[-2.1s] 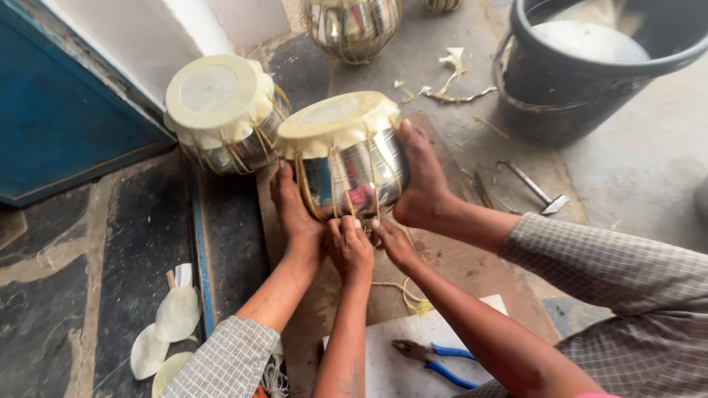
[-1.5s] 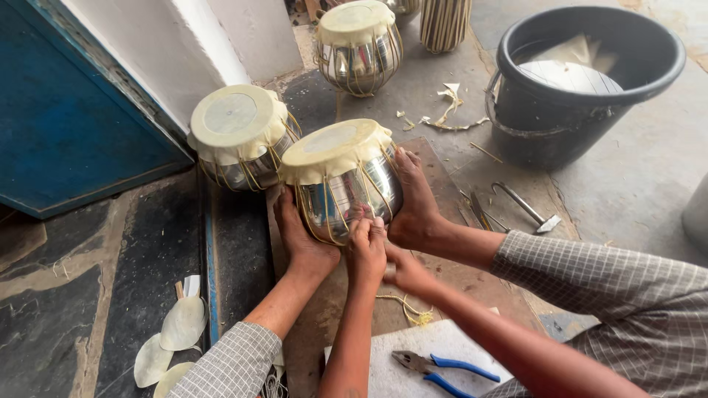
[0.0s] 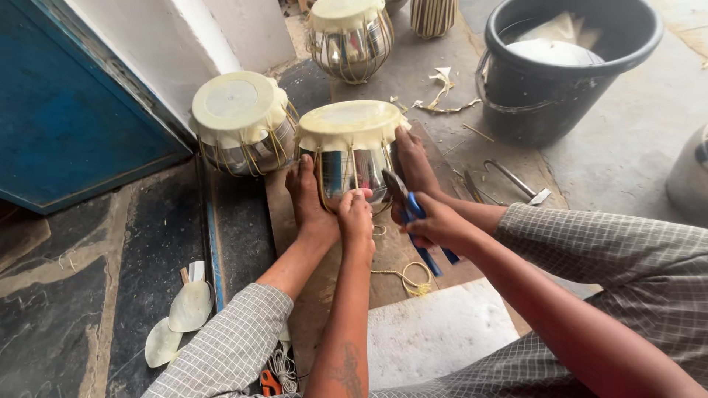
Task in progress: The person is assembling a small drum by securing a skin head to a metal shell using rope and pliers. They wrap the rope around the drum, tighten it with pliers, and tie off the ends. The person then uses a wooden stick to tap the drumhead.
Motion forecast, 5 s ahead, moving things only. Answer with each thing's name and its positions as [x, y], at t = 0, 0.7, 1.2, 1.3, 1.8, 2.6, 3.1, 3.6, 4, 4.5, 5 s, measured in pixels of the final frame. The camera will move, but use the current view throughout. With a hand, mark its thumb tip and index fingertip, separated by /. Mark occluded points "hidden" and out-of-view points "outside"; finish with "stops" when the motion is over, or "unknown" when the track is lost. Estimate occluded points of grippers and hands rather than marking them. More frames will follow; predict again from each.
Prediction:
metal drum with skin head: [351, 153] [337, 141] [336, 142] [340, 142] [337, 141] [341, 141] [350, 139] [351, 140] [354, 143] [345, 141] [347, 127]
blue-handled pliers: [414, 212] [369, 148] [365, 146] [368, 147] [425, 284] [437, 316] stops
yellow lacing rope: [372, 221] [353, 173] [346, 181] [350, 185] [348, 194] [360, 198] [366, 192] [384, 204] [394, 207] [365, 183] [377, 182]
left hand: [307, 161]/[316, 163] [330, 162]/[309, 147] [345, 169]/[299, 137] [348, 171]/[299, 138] [296, 151]/[303, 157] [330, 165]/[305, 149] [342, 168]/[318, 150] [334, 161]/[315, 155] [341, 170]/[312, 155] [369, 185]/[365, 189] [372, 178]/[361, 176]
right hand: [403, 228]/[407, 211] [369, 161]/[376, 151] [367, 161]/[373, 173] [371, 168]/[372, 174] [355, 207]/[358, 205] [359, 221]/[359, 208] [386, 149]/[390, 144] [382, 223]/[390, 225] [389, 239]/[396, 241] [368, 167]/[373, 153] [426, 278]/[416, 265]

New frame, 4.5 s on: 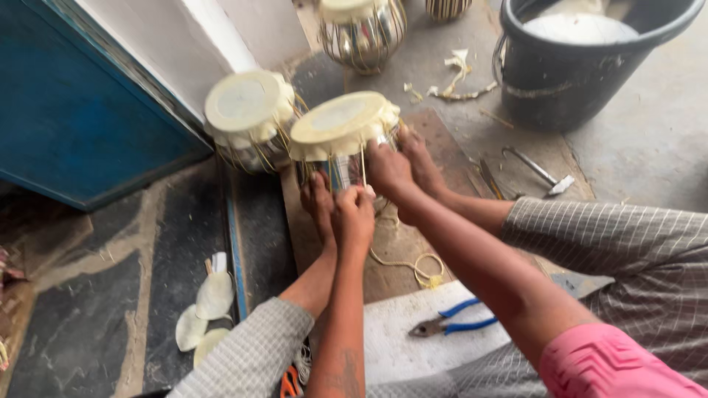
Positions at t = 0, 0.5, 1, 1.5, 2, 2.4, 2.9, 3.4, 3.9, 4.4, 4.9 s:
blue-handled pliers: [449, 322] [449, 322] [432, 290] [391, 186] [378, 176] [375, 167] [375, 160] [367, 154] [368, 159] [436, 323] [447, 324]
yellow lacing rope: [367, 188] [378, 187] [352, 179] [355, 192] [348, 192] [347, 189] [347, 184] [352, 200] [355, 206] [355, 212] [355, 205]
left hand: [369, 191]/[365, 196] [372, 184]/[362, 181] [356, 179]/[363, 184] [346, 189]/[299, 168] [351, 192]/[294, 168] [348, 191]/[294, 168] [345, 188]/[286, 165] [347, 185]/[288, 156] [345, 184]/[292, 152] [291, 160]/[300, 159] [349, 183]/[294, 158]
right hand: [371, 170]/[376, 156] [434, 282]/[423, 269] [427, 307]/[427, 304] [392, 208]/[391, 196] [384, 192]/[385, 175] [378, 182]/[382, 164] [376, 170]/[376, 145] [364, 165]/[372, 174] [366, 176]/[372, 181] [460, 323]/[451, 307] [351, 120]/[356, 104]

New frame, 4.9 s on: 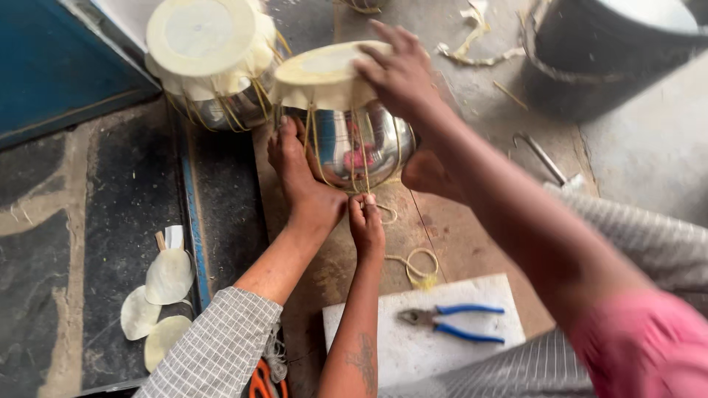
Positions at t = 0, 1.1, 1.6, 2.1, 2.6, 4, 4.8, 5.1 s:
metal drum with skin head: [346, 114] [358, 110] [353, 131] [352, 118] [341, 104] [340, 106] [339, 114] [328, 112]
blue-handled pliers: [447, 321] [447, 321] [447, 321] [447, 321] [447, 321] [447, 321] [426, 213] [385, 161]
yellow lacing rope: [366, 193] [380, 199] [401, 223] [383, 195] [361, 162] [370, 160] [373, 184] [364, 188]
left hand: [359, 161]/[291, 123] [369, 166]/[305, 117] [336, 163]/[294, 140] [347, 184]/[296, 152] [365, 169]/[362, 178] [363, 152]/[370, 158] [340, 170]/[269, 134] [324, 163]/[259, 127]
right hand: [362, 70]/[369, 48] [380, 203]/[376, 209] [402, 229]/[403, 249] [401, 185]/[401, 172] [370, 128]/[375, 121] [398, 178]/[397, 163] [420, 236]/[418, 209] [388, 189]/[389, 150]

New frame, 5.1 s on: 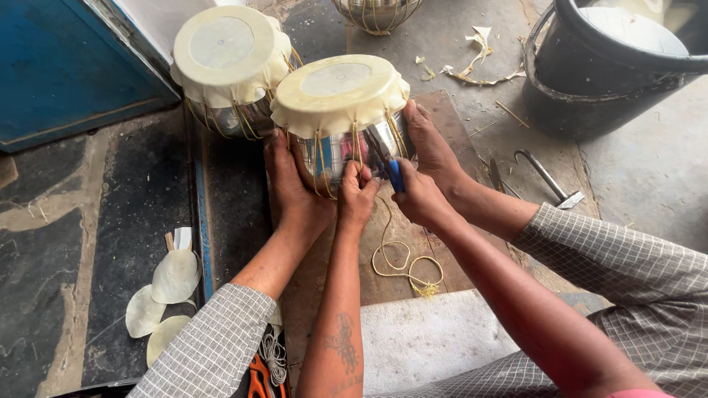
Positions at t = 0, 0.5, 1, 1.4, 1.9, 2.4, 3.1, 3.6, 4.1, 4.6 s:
metal drum with skin head: [343, 119] [341, 122] [345, 126] [342, 138] [336, 135] [339, 142] [357, 135] [351, 136] [352, 121] [374, 121]
blue-handled pliers: [393, 168] [380, 149] [386, 146] [378, 141] [398, 177] [428, 341] stops
yellow lacing rope: [374, 190] [374, 196] [382, 214] [377, 206] [374, 194] [372, 208] [385, 223] [388, 246] [375, 234] [375, 192]
left hand: [337, 167]/[282, 130] [292, 147]/[288, 130] [278, 153]/[275, 136] [284, 126]/[303, 126] [332, 166]/[281, 122] [333, 174]/[283, 136] [358, 173]/[295, 123] [321, 144]/[307, 133] [377, 192]/[377, 193] [377, 202]/[376, 204]
right hand: [394, 196]/[397, 160] [395, 166]/[392, 140] [379, 154]/[384, 149] [373, 155]/[382, 163] [383, 165]/[389, 157] [372, 198]/[371, 187] [410, 234]/[411, 256] [405, 289]/[414, 314] [417, 346]/[438, 349] [386, 201]/[378, 184]

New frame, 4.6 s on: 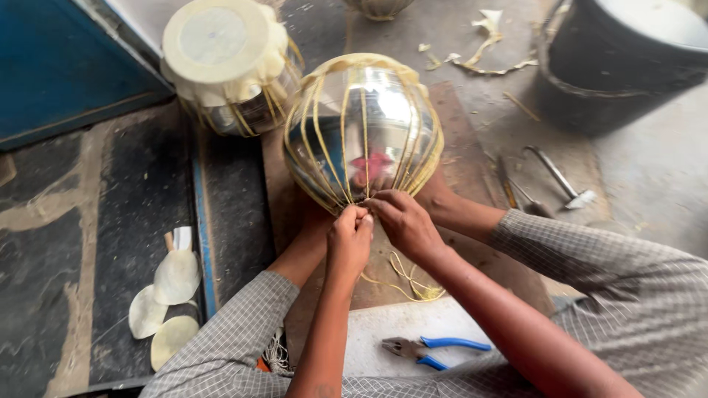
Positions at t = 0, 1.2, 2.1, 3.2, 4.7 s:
yellow lacing rope: [367, 208] [377, 185] [368, 197] [367, 202] [371, 192]
left hand: [370, 217]/[369, 218] [374, 184]/[367, 189] [383, 224]/[375, 218] [360, 208]/[361, 199] [362, 190]/[358, 186]
right hand: [378, 218]/[369, 202] [377, 196]/[394, 187] [380, 194]/[397, 182] [380, 201]/[377, 191] [380, 198]/[396, 189]

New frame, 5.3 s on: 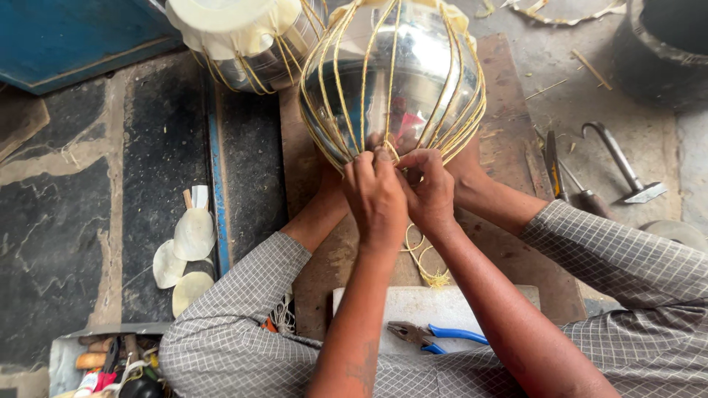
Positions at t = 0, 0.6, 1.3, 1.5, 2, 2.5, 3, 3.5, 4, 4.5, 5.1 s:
metal drum with skin head: [392, 83] [392, 76] [386, 82] [385, 70] [397, 106] [394, 117] [407, 99] [377, 101] [389, 108] [385, 107] [374, 100]
yellow lacing rope: [389, 155] [389, 155] [377, 159] [377, 148] [399, 204] [403, 221] [395, 234] [385, 227] [388, 238] [443, 187] [438, 159]
left hand: [388, 160]/[384, 153] [385, 151]/[377, 158] [385, 174]/[379, 173] [394, 168]/[389, 171] [414, 232]/[410, 231] [406, 68]/[378, 28] [429, 156]/[411, 113] [396, 131]/[362, 92] [408, 186]/[397, 156] [420, 222]/[407, 211] [432, 161]/[422, 155]
right hand: [393, 168]/[411, 161] [392, 172]/[409, 163] [392, 160]/[402, 148] [395, 143]/[407, 129] [416, 201]/[416, 196] [412, 231]/[416, 210] [365, 217]/[358, 207] [363, 258]/[362, 241] [377, 278]/[382, 275] [500, 167]/[497, 157] [449, 143]/[456, 143]

